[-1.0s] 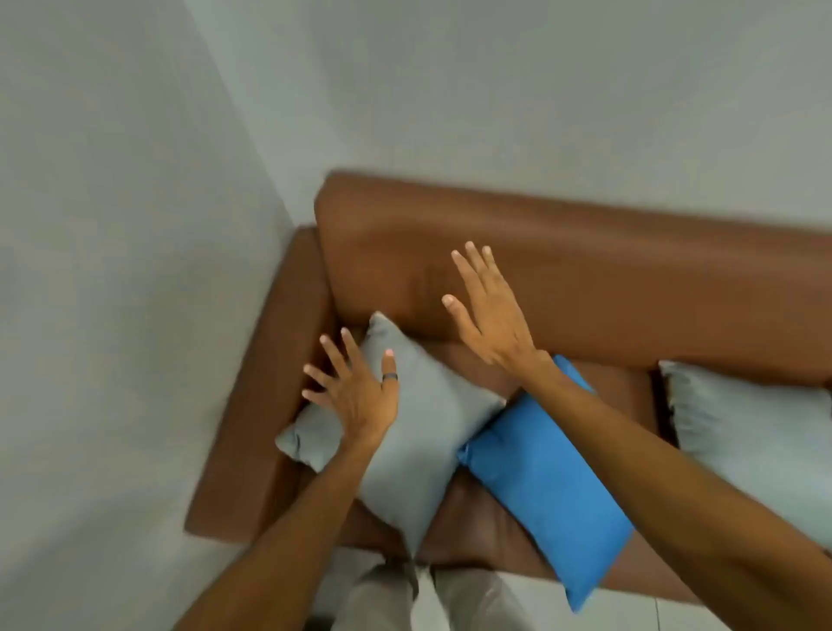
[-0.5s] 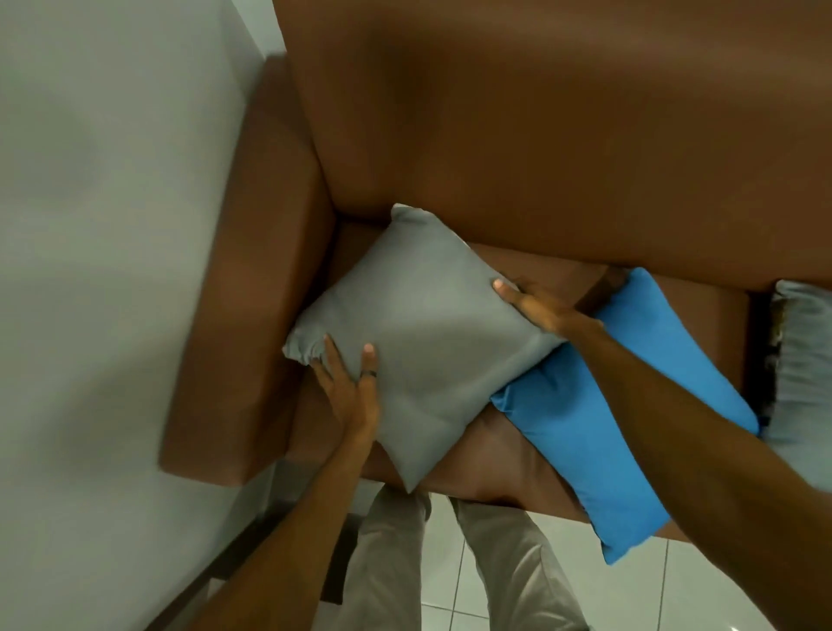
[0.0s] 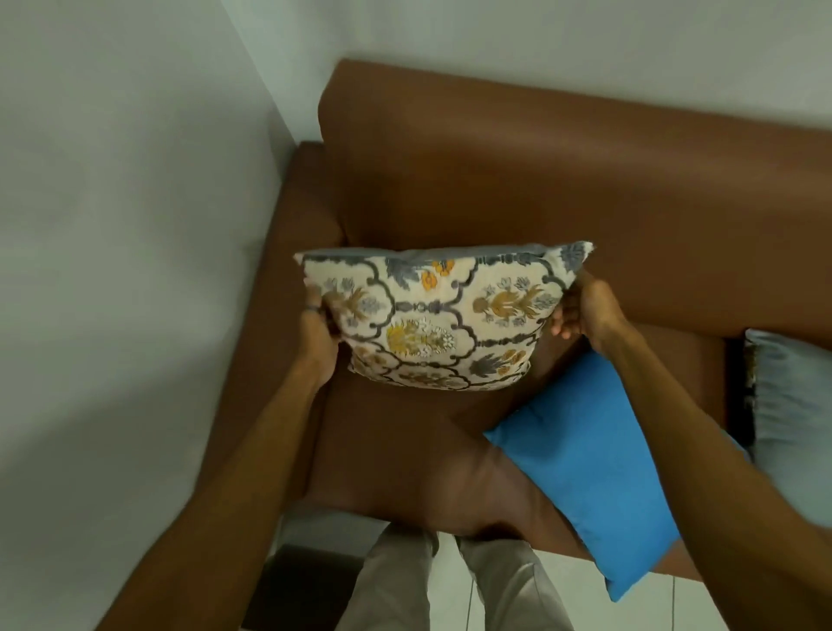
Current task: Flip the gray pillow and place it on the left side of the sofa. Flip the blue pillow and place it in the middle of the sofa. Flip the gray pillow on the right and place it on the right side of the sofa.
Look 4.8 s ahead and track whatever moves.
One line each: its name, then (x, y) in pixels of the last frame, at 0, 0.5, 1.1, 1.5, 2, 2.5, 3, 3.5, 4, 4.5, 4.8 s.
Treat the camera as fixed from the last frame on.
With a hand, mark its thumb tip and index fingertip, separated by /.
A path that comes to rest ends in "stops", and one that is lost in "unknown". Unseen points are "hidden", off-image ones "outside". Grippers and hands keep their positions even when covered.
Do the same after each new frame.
gray pillow with cream floral side: (442, 316) (450, 287) (473, 279) (756, 369) stops
blue pillow with fan-patterned side: (602, 462) (602, 462) (602, 462) (622, 444) (651, 417) (701, 335) (674, 321) (656, 319) stops
gray pillow with cream floral side: (796, 423) (796, 423) (796, 423) (796, 423) (796, 423) (796, 423) (796, 423) (751, 426) outside outside outside
left hand: (317, 288)/(352, 285) (349, 202)/(353, 204) (427, 235)/(385, 200) (593, 398)/(582, 365) (583, 372)/(577, 376) (640, 273)/(619, 284) (673, 289)/(633, 254) (831, 441)/(782, 401) outside outside outside
right hand: (574, 263)/(549, 301) (581, 238)/(572, 234) (536, 243)/(566, 209) (676, 410)/(709, 399) (816, 438)/(785, 428) outside (744, 308)/(765, 274) outside outside outside outside

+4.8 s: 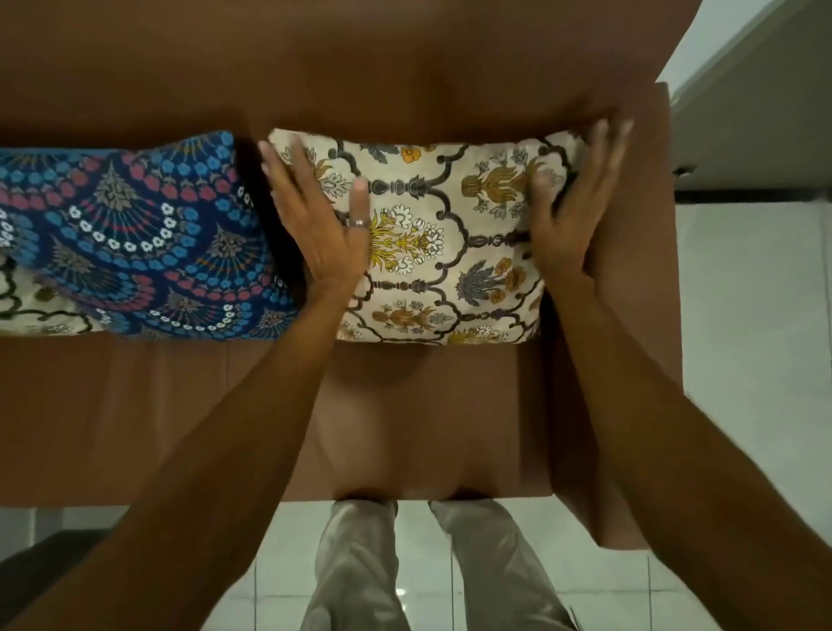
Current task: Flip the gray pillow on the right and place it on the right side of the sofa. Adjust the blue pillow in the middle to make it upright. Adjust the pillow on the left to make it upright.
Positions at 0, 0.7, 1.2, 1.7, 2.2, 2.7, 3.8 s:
gray pillow with cream floral side: (31, 307) (31, 307) (31, 307) (31, 307) (31, 307) (31, 307) outside
blue pillow with fan-patterned side: (146, 239) (146, 239) (146, 239) (140, 241) (95, 216) outside outside
gray pillow with cream floral side: (435, 238) (435, 222) (430, 202) (339, 220) stops
right hand: (551, 164)/(605, 135) (511, 275)/(536, 164) (483, 234)/(563, 189) (181, 300)/(254, 239) (64, 279)/(145, 160) outside/(44, 188) outside

